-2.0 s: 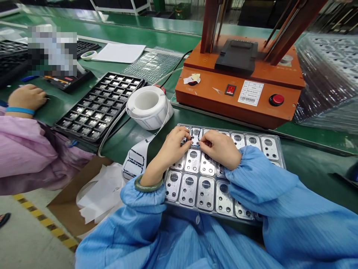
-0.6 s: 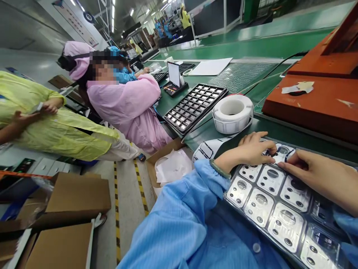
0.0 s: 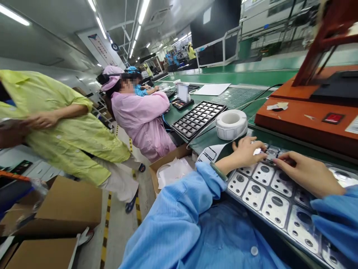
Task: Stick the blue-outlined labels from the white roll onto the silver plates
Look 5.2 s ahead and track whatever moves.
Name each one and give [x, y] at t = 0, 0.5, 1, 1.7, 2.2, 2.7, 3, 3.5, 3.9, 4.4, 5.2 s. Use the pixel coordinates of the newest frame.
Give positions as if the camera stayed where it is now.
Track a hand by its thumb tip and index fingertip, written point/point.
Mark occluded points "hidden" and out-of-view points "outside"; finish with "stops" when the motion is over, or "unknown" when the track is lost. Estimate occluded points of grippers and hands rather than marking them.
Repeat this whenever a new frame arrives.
silver plate with holes: [272, 154] [263, 155] [261, 158] [257, 166] [255, 162] [254, 162] [252, 163] [250, 167] [250, 168] [249, 169] [247, 172]
left hand: [267, 156]/[265, 152] [252, 163]/[255, 158] [235, 168]/[249, 164] [246, 168]/[252, 172] [249, 169]/[249, 172] [247, 168]/[246, 170] [245, 166]/[244, 169] [243, 166]/[243, 171] [243, 164]/[243, 163] [241, 164]/[241, 165] [234, 165]/[236, 166]
right hand: [274, 161]/[279, 164] [269, 163]/[271, 166] [272, 171]/[273, 173] [269, 174]/[270, 176] [268, 175]/[268, 177] [267, 175]/[268, 178] [267, 175]/[267, 179] [264, 178]/[266, 182] [264, 179]/[265, 184] [262, 181]/[263, 185] [262, 183]/[258, 186]

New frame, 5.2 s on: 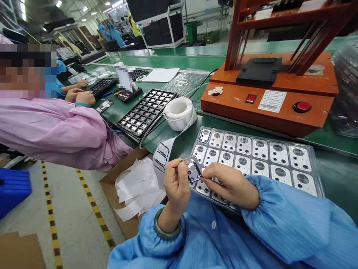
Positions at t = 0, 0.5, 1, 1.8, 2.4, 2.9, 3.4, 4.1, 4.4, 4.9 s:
silver plate with holes: [193, 170] [194, 173] [195, 172] [204, 181] [208, 182] [207, 182] [202, 176] [196, 170] [196, 170] [219, 137]
left hand: [181, 166]/[185, 164] [180, 164]/[186, 168] [183, 164]/[188, 169] [195, 167]/[198, 176] [199, 170]/[202, 178] [199, 167]/[202, 177] [193, 164]/[197, 173] [184, 159]/[190, 167] [185, 159]/[189, 167] [192, 158]/[196, 160]
right hand: [205, 179]/[203, 183] [203, 185]/[200, 183] [205, 183]/[208, 177] [207, 168]/[209, 175] [208, 167]/[212, 176] [209, 166]/[212, 174] [209, 172]/[212, 176] [207, 182]/[210, 183] [208, 185]/[210, 183] [223, 143]/[224, 150]

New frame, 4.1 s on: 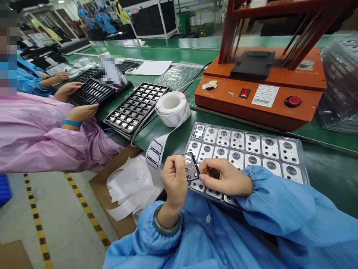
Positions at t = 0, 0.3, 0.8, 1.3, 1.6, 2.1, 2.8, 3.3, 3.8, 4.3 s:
silver plate with holes: [190, 167] [190, 166] [213, 133] stops
white backing strip of the label roll: [155, 152] [155, 152] [155, 152] [155, 152] [155, 152] [156, 165] [154, 156] stops
left hand: [178, 157]/[184, 164] [178, 157]/[183, 164] [186, 155]/[190, 157] [162, 169]/[164, 165] [152, 152]/[147, 142] [153, 159]/[155, 159] [181, 183]/[184, 185] [173, 159]/[176, 154] unknown
right hand: [202, 179]/[204, 180] [202, 181]/[204, 180] [217, 139]/[218, 146] [213, 140]/[217, 144] [209, 143]/[213, 146] [209, 145]/[212, 147] [193, 183]/[189, 180] [205, 159]/[204, 165] [193, 149]/[197, 149] [196, 152]/[199, 151]

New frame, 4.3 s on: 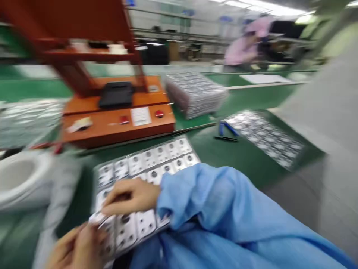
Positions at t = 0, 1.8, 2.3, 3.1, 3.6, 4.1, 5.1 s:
blue-outlined label: hidden [96, 229] [108, 200] [123, 164] [134, 168] stops
left hand: [121, 262]/[113, 252] [95, 245]/[116, 222] unknown

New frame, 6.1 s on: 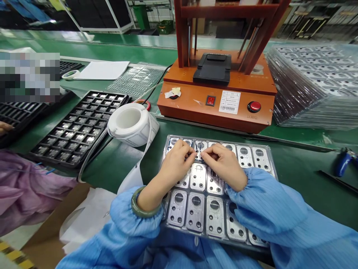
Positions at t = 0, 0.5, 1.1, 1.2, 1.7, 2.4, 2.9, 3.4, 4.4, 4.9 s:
left hand: [194, 154]/[194, 157] [193, 154]/[194, 156] [195, 157]/[194, 156] [194, 156]/[194, 156] [194, 156]/[193, 156] [194, 156]/[193, 156] [195, 157]/[194, 156] [194, 156]/[191, 156] [195, 153]/[191, 153] [200, 164]/[195, 157]

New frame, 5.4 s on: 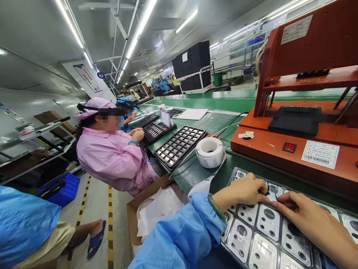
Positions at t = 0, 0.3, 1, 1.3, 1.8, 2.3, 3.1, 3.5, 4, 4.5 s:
silver plate with holes: [274, 193] [274, 193] [265, 202] [258, 206] [258, 205] [259, 205] [264, 209] stops
blue-outlined label: [273, 194] [272, 195] [265, 204] [258, 208] [258, 207] [260, 208] [265, 213] stops
left hand: [274, 203]/[265, 195] [274, 203]/[267, 195] [259, 214]/[257, 212] [252, 217]/[251, 216] [253, 218]/[251, 217] [254, 220]/[252, 217] [257, 224]/[256, 221] stops
right hand: [272, 200]/[279, 204] [274, 201]/[278, 204] [280, 219]/[277, 213] [273, 221]/[270, 216] [272, 221]/[269, 213] [272, 221]/[273, 207] [279, 215]/[279, 219] [279, 214]/[279, 218] [277, 214]/[276, 216] [275, 214]/[272, 212]

